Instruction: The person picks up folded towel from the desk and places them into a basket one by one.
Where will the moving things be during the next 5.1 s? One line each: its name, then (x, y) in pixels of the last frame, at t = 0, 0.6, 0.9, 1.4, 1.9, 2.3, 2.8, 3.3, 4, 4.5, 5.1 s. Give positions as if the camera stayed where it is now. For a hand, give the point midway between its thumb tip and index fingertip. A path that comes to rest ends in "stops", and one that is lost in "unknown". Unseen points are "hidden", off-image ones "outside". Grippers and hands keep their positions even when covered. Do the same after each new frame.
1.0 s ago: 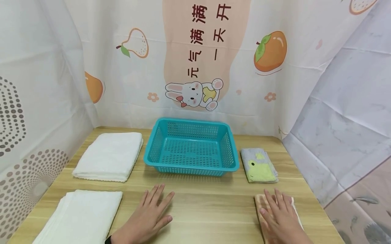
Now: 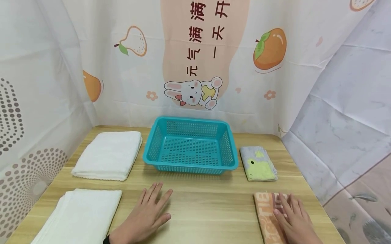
orange and mauve lettered folded towel: (278, 220) (278, 220) (277, 218) (276, 218) (271, 217) (267, 217) (262, 218) (256, 218) (252, 218) (247, 217) (243, 216)
right hand: (283, 202) (282, 204) (279, 207) (277, 209) (271, 209) (268, 209) (262, 209) (258, 210) (256, 211) (252, 210) (248, 209)

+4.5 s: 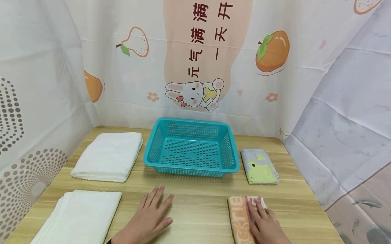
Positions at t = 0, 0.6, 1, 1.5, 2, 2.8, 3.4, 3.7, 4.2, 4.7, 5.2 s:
orange and mauve lettered folded towel: (249, 222) (246, 221) (242, 220) (239, 220) (237, 220) (236, 220) (234, 220) stops
right hand: (253, 214) (249, 212) (246, 211) (243, 211) (241, 210) (240, 210) (238, 210) (238, 210) stops

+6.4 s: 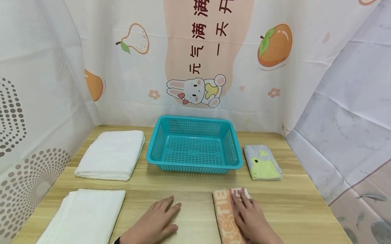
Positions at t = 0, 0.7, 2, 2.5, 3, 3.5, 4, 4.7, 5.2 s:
orange and mauve lettered folded towel: (233, 219) (233, 218) (231, 218) (228, 217) (225, 218) (223, 218) (221, 218) (219, 218) (217, 218)
left hand: (182, 218) (178, 228) stops
right hand: (236, 206) (239, 213) (239, 221) (236, 222) (233, 222) (231, 222) (230, 221) (227, 222) (225, 222)

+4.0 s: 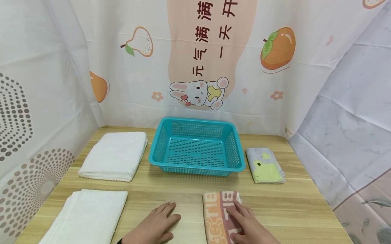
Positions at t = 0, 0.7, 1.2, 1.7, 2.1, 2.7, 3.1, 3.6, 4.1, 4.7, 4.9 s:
orange and mauve lettered folded towel: (223, 220) (221, 220) (218, 220) (217, 220) (216, 220) (213, 220) (212, 219) (211, 219) (210, 219) stops
right hand: (232, 224) (228, 225) (227, 225) (225, 225) (223, 225) (221, 225) (220, 225) (219, 225) (218, 225) stops

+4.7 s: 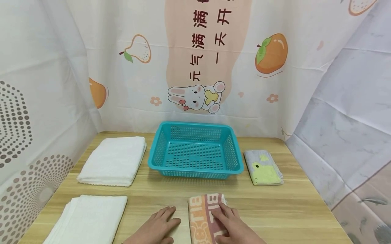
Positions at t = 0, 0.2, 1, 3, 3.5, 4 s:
left hand: (179, 233) (179, 233) (180, 233) (191, 224) (198, 220) (202, 221)
right hand: (216, 227) (215, 228) (214, 227) (220, 216) (222, 214) (221, 213)

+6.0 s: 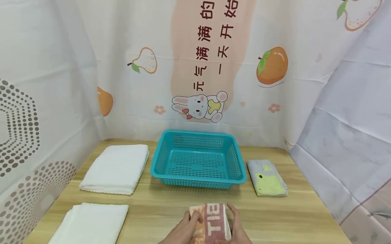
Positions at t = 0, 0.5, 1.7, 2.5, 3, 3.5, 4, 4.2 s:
orange and mauve lettered folded towel: (208, 228) (207, 227) (208, 231) (210, 231) (211, 225) (211, 218) (209, 207) (208, 202)
left hand: (202, 232) (208, 233) (207, 241) (206, 231) (207, 220) (206, 210) (203, 200) (202, 196)
right hand: (224, 223) (217, 226) (217, 236) (220, 235) (221, 225) (222, 213) (221, 203) (220, 199)

